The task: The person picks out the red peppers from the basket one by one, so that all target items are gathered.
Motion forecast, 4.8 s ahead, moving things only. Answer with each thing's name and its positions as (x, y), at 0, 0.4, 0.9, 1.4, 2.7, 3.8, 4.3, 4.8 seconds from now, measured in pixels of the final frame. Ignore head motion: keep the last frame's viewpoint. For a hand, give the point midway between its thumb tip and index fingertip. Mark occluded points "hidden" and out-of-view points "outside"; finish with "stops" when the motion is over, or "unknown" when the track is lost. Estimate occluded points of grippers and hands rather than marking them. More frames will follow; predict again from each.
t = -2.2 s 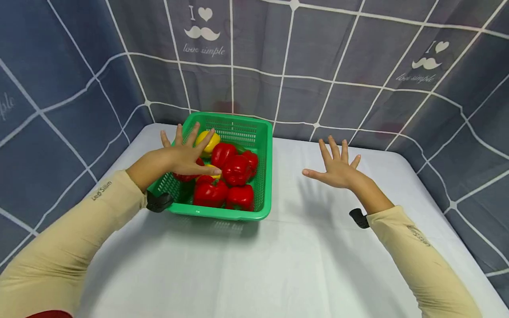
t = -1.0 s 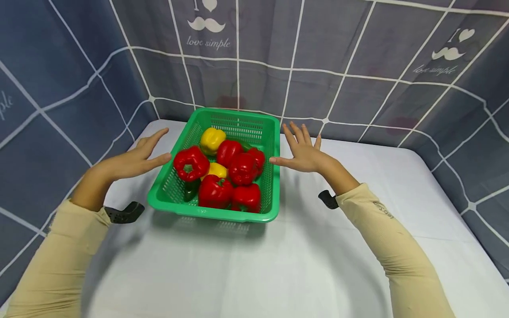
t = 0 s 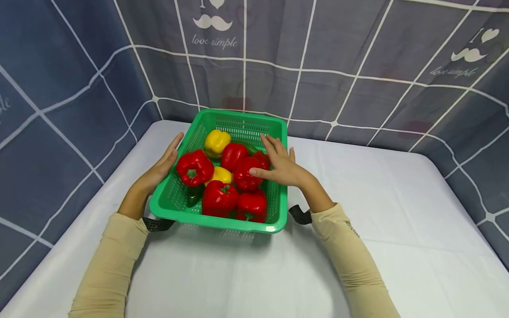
red bell pepper: (248, 174) (248, 174) (248, 174) (248, 174) (249, 172) (270, 151) (278, 147) (290, 143)
left hand: (175, 140) (178, 145) (184, 154) (184, 161) stops
right hand: (252, 150) (248, 157) (247, 163) (246, 166) (245, 169) (268, 149) (277, 144) (291, 139)

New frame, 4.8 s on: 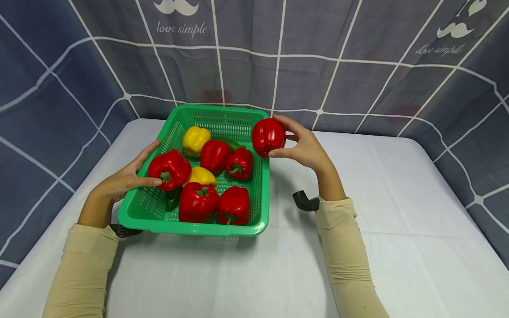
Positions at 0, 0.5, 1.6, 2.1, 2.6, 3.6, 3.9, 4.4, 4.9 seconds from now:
red bell pepper: (268, 138) (278, 134) (289, 136) (287, 141) (284, 146) (279, 152) (278, 153) (281, 153) (283, 154)
right hand: (269, 134) (279, 131) (290, 132) (288, 137) (283, 143) (277, 150) (277, 150) (281, 151) (284, 151)

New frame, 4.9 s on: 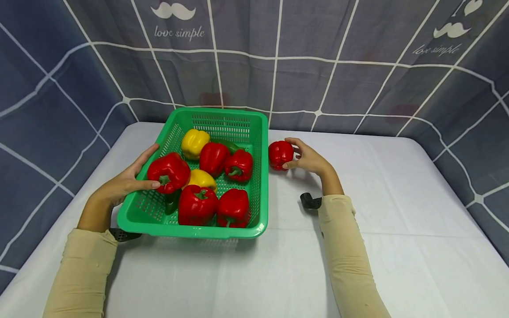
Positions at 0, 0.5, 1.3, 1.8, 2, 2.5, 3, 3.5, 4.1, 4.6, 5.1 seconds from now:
right hand: (283, 152) (284, 151) (283, 145) (281, 140) (279, 138) (270, 136) (251, 136) (234, 141) (229, 153) (232, 160) (232, 166)

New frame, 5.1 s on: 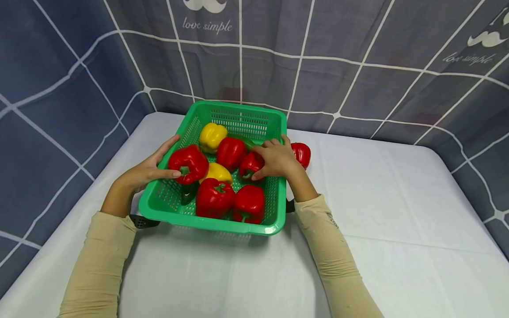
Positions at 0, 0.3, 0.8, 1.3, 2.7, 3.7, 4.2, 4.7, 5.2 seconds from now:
red bell pepper: (252, 165) (251, 166) (252, 167) (250, 168) (250, 167) (253, 151) (265, 143) (282, 135) (307, 139)
right hand: (249, 162) (248, 165) (248, 164) (248, 167) (251, 166) (254, 148) (268, 140) (287, 132) (314, 136)

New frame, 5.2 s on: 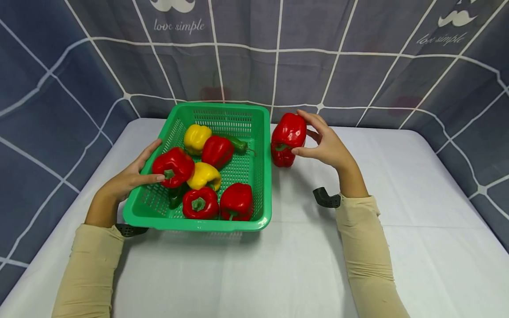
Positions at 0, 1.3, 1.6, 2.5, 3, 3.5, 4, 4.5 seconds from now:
red bell pepper: (289, 133) (315, 140) (313, 143) (313, 149) (313, 151) stops
right hand: (293, 130) (318, 137) (316, 141) (316, 146) stops

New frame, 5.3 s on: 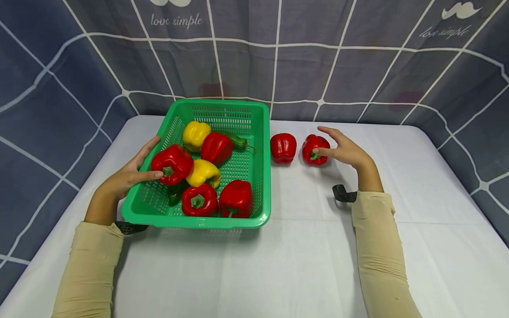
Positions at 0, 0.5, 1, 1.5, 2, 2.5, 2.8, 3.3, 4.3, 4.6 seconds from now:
right hand: (316, 138) (314, 138) (308, 137) (298, 138) (278, 142) (244, 158) (230, 167) (223, 183) (228, 195) (226, 196)

